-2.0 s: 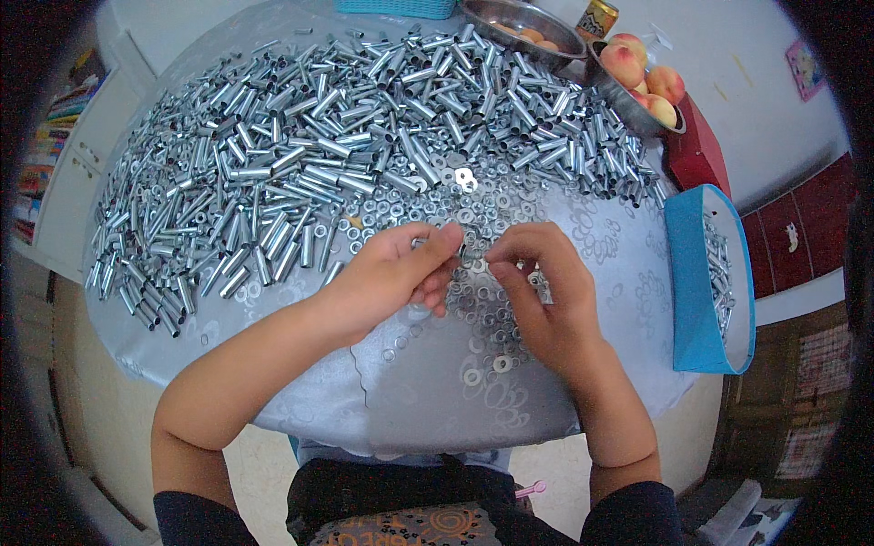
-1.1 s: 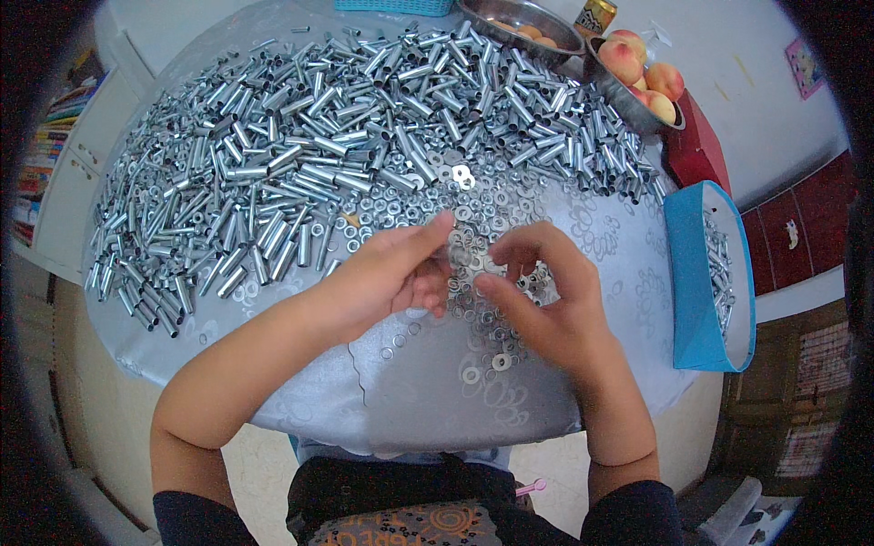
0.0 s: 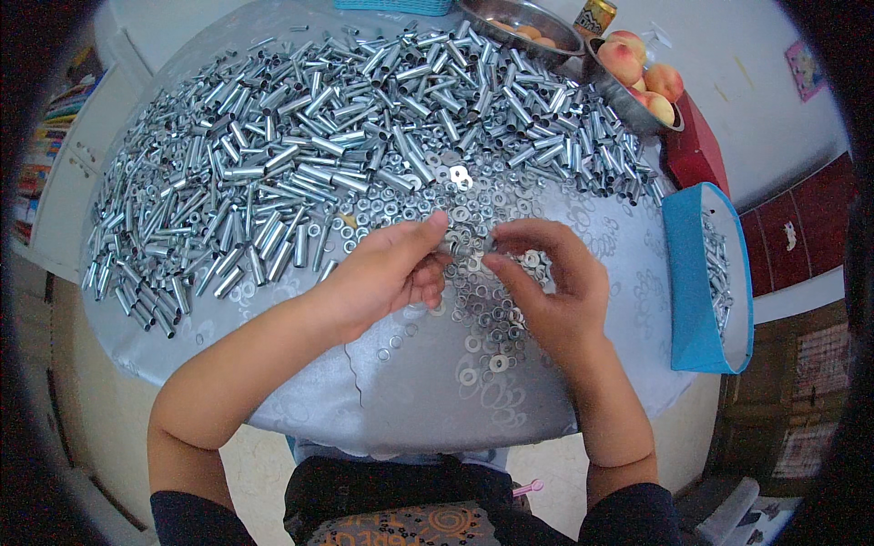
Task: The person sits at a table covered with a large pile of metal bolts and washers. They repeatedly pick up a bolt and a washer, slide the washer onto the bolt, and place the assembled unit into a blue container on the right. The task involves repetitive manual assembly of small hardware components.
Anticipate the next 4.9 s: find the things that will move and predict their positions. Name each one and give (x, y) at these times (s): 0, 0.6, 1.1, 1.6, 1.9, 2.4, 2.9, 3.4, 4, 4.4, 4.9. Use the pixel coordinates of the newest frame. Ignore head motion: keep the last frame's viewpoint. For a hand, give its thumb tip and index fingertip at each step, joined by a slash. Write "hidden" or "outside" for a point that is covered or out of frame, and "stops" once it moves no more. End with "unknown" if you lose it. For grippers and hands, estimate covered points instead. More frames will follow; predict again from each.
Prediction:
metal sleeve anchor bolt: (442, 251) (451, 251) (457, 265) (457, 267) (457, 263) (458, 262) (458, 267) (459, 268) (462, 272) (468, 285) (467, 289)
small hex nut: (490, 246) (467, 247) (475, 269) (474, 270) (474, 266) (475, 263) (476, 270) (474, 272) (482, 274) (487, 288) (485, 292)
left hand: (437, 208)/(444, 258) (447, 218)/(446, 267) (454, 237)/(455, 265) (455, 237)/(461, 263) (450, 231)/(460, 260) (451, 226)/(448, 270) (452, 231)/(460, 259) (453, 235)/(457, 266) (464, 241)/(458, 279) (462, 254)/(445, 305) (466, 252)/(438, 311)
right hand: (489, 265)/(502, 231) (482, 270)/(476, 239) (474, 293)/(486, 259) (467, 290)/(481, 246) (467, 298)/(482, 244) (471, 290)/(487, 256) (476, 291)/(485, 258) (477, 290)/(491, 266) (472, 280)/(484, 267) (468, 311)/(481, 282) (467, 308)/(494, 293)

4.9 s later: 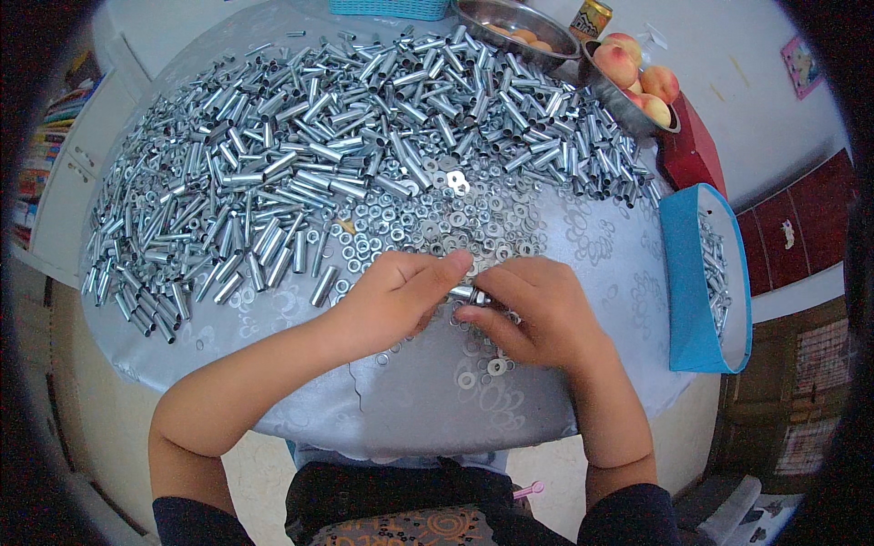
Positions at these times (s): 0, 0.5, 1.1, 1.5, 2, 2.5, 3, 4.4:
metal sleeve anchor bolt: (463, 293) (453, 311) (695, 182) hidden hidden hidden hidden hidden
metal sleeve tube: hidden hidden hidden hidden hidden hidden (460, 253) (435, 290)
left hand: (461, 256)/(435, 315) (462, 329)/(419, 308) (446, 313)/(425, 227) (414, 237)/(402, 183) (336, 214)/(355, 179) (337, 203)/(356, 186) (450, 285)/(455, 258) (456, 316)/(466, 302)
right hand: (464, 312)/(490, 297) (467, 288)/(495, 349) (706, 204)/(684, 244) (676, 179)/(660, 198) (514, 231)/(521, 253) (475, 284)/(500, 281) (474, 288)/(479, 244) (468, 285)/(473, 257)

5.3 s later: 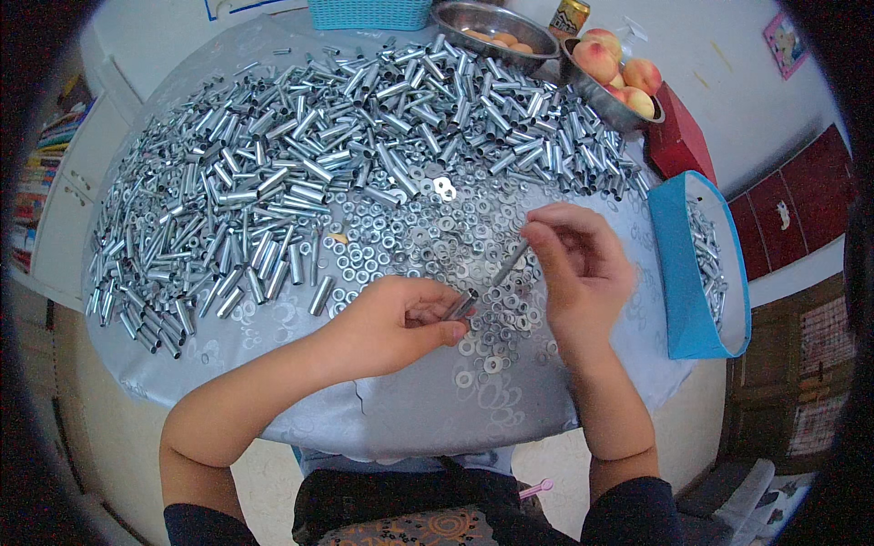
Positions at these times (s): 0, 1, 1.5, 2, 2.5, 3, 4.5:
metal sleeve tube: (460, 306) (453, 284) (451, 267) (430, 231) (414, 251) (413, 249) (449, 243)
threaded metal bolt: (511, 263) (480, 263) (448, 273) (429, 241) (412, 273) (415, 274) hidden
left hand: (461, 335)/(465, 318) (456, 310)/(456, 289) (449, 292)/(455, 251) (427, 252)/(431, 217) (420, 233)/(422, 224) (416, 234)/(411, 224) (420, 242)/(436, 238)
right hand: (530, 236)/(540, 216) (503, 266)/(514, 239) (474, 282)/(471, 239) (485, 261)/(484, 235) (485, 264)/(487, 242) (482, 283)/(480, 260) (512, 254)/(504, 218)

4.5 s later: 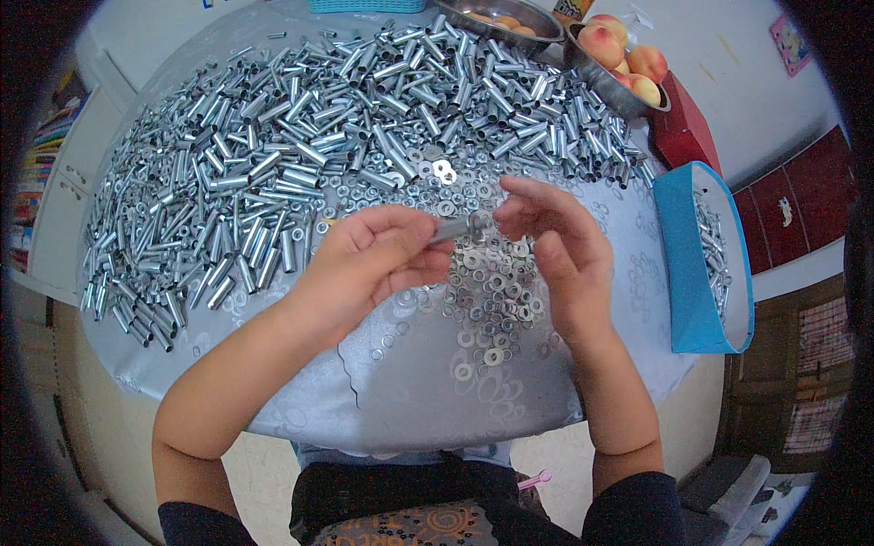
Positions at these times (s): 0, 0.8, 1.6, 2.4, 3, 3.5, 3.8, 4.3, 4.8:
left hand: (419, 227)/(435, 224) (419, 226)/(431, 233) (420, 227)/(428, 231) (424, 229)/(435, 238) (423, 227)/(433, 237) (419, 227)/(430, 236) (421, 228)/(428, 230) (422, 236)/(422, 228) (425, 238)/(436, 244)
right hand: (517, 241)/(509, 203) (483, 253)/(481, 237) (502, 237)/(497, 218) (493, 243)/(496, 218) (499, 238)/(504, 220) (491, 245)/(491, 216) (493, 247)/(489, 216) (491, 246)/(484, 215) (494, 253)/(491, 221)

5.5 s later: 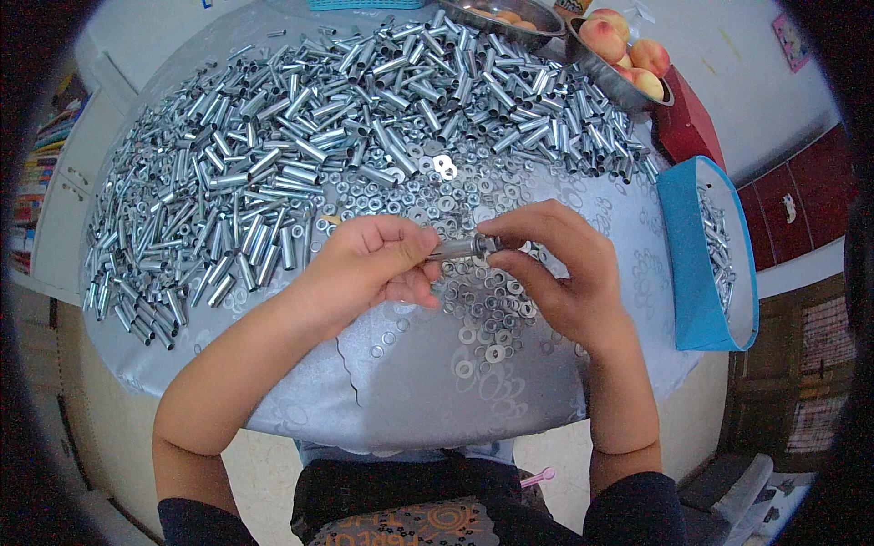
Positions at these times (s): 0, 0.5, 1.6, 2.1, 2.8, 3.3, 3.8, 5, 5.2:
right hand: (497, 261)/(491, 229) (486, 269)/(488, 227) (479, 266)/(485, 232) (480, 264)/(491, 249) (471, 268)/(483, 253) (480, 261)/(489, 257) (474, 271)/(484, 249) (472, 256)/(475, 274) (459, 274)/(463, 246)

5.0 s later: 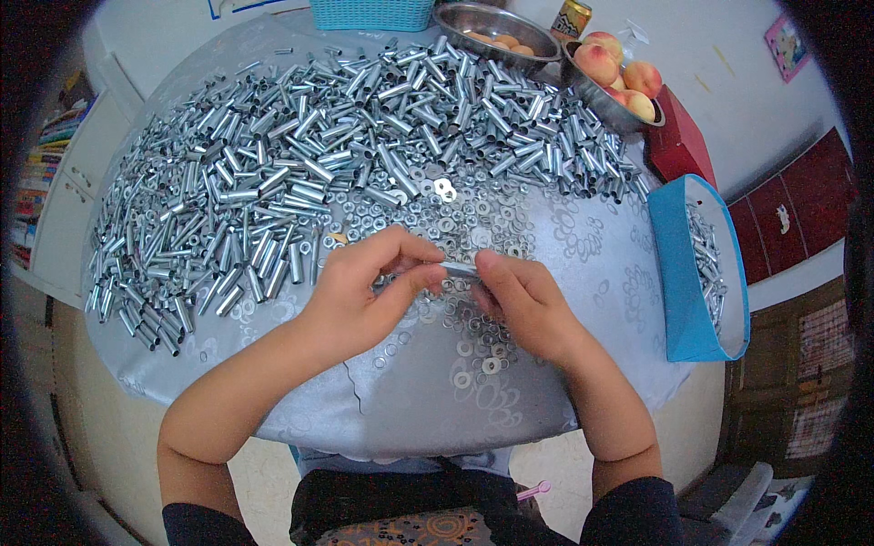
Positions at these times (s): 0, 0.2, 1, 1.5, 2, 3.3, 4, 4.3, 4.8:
metal sleeve tube: (460, 270) (446, 273) (435, 302) (433, 318) (694, 163) hidden hidden hidden hidden
small hex nut: (483, 274) (483, 275) (461, 308) hidden hidden hidden hidden hidden hidden
left hand: (435, 270)/(435, 259) (429, 255)/(429, 274) (435, 282)/(403, 300) (416, 301)/(401, 307) (438, 308)/(404, 206) (294, 210)/(302, 163) (305, 216)/(315, 187) (309, 213)/(315, 192) (309, 201)/(315, 191)
right hand: (471, 274)/(472, 291) (458, 290)/(462, 265) (444, 315)/(463, 308) (443, 288)/(473, 340) (704, 197)/(680, 205) (552, 201)/(539, 209) (537, 215)/(522, 226) (525, 222)/(512, 235) (510, 234)/(496, 242)

